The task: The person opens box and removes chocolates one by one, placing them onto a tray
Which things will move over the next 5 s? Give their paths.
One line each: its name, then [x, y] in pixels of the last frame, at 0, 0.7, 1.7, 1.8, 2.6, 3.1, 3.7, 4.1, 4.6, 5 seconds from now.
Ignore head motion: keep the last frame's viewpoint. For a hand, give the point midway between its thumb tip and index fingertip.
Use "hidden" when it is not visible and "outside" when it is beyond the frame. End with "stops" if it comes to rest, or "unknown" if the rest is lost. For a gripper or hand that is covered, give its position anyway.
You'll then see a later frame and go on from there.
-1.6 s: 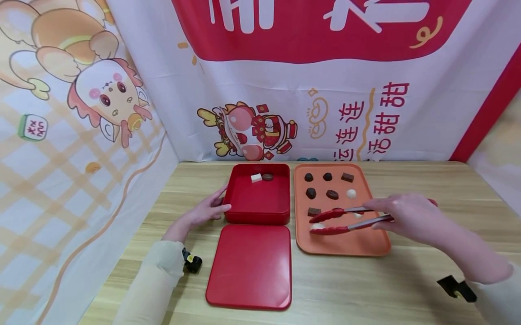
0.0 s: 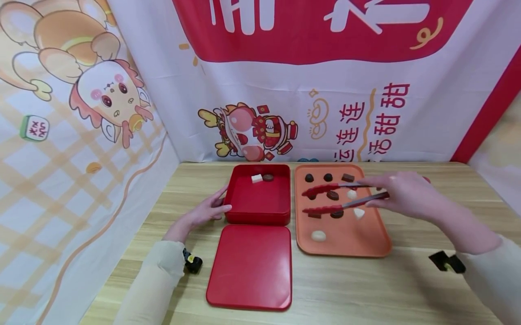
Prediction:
red-tipped metal tongs: [362, 192] [322, 162] [295, 166] [295, 167] [288, 169] [287, 171] [286, 172] [294, 168] [318, 163] [336, 166]
white rectangular chocolate: [256, 179] [256, 179] [256, 179] [256, 179] [256, 179] [253, 184] [251, 186] [254, 179] [272, 171] [285, 173]
right hand: [356, 198] [317, 162] [289, 169] [288, 169] [283, 173] [282, 175] [281, 174] [288, 168] [312, 163] [333, 168]

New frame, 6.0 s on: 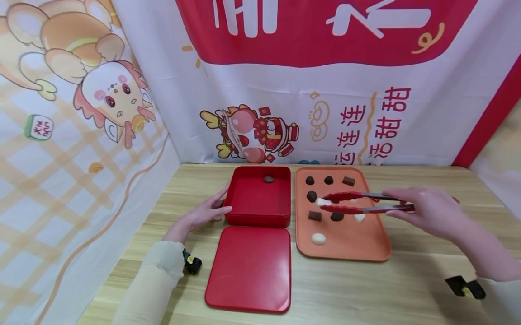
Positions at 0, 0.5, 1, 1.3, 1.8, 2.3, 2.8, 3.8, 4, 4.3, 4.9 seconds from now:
red-tipped metal tongs: [384, 202] [397, 220] [407, 231] [407, 235] [405, 234] [402, 225] [379, 195] [309, 173] [306, 173] [302, 174] [296, 175]
white rectangular chocolate: [323, 202] [335, 218] [343, 231] [344, 236] stops
right hand: [380, 206] [391, 223] [402, 235] [402, 239] [399, 240] [396, 230] [371, 199] [305, 177] [302, 178] [300, 180] [295, 182]

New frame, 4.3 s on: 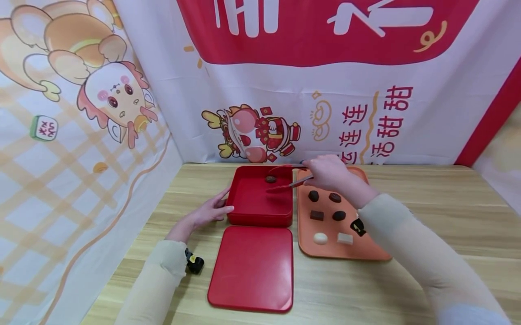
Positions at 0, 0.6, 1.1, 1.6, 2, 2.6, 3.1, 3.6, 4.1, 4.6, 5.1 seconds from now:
red-tipped metal tongs: [304, 173] [298, 175] [297, 175] [296, 177] [299, 174] [320, 170] [349, 182] [384, 197] [424, 218] [444, 237] [434, 239]
brown oval chocolate: [270, 179] [268, 181] [265, 183] [263, 186] [262, 181] [271, 174] [293, 184] [321, 196] [356, 215] [373, 233] [368, 238]
right hand: [301, 179] [297, 181] [296, 182] [295, 184] [296, 178] [316, 170] [346, 184] [384, 201] [423, 223] [446, 238] [437, 241]

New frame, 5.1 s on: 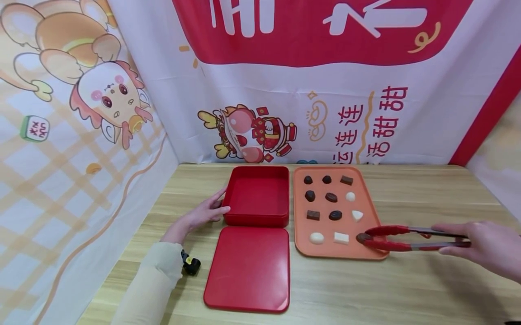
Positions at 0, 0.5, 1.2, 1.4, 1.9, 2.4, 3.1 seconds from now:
red-tipped metal tongs: [428, 238] [430, 240] [430, 207] [428, 202] [426, 199] [424, 203] [426, 206]
right hand: [431, 240] [435, 241] [431, 215] [427, 209] [423, 205] [420, 216] [430, 203]

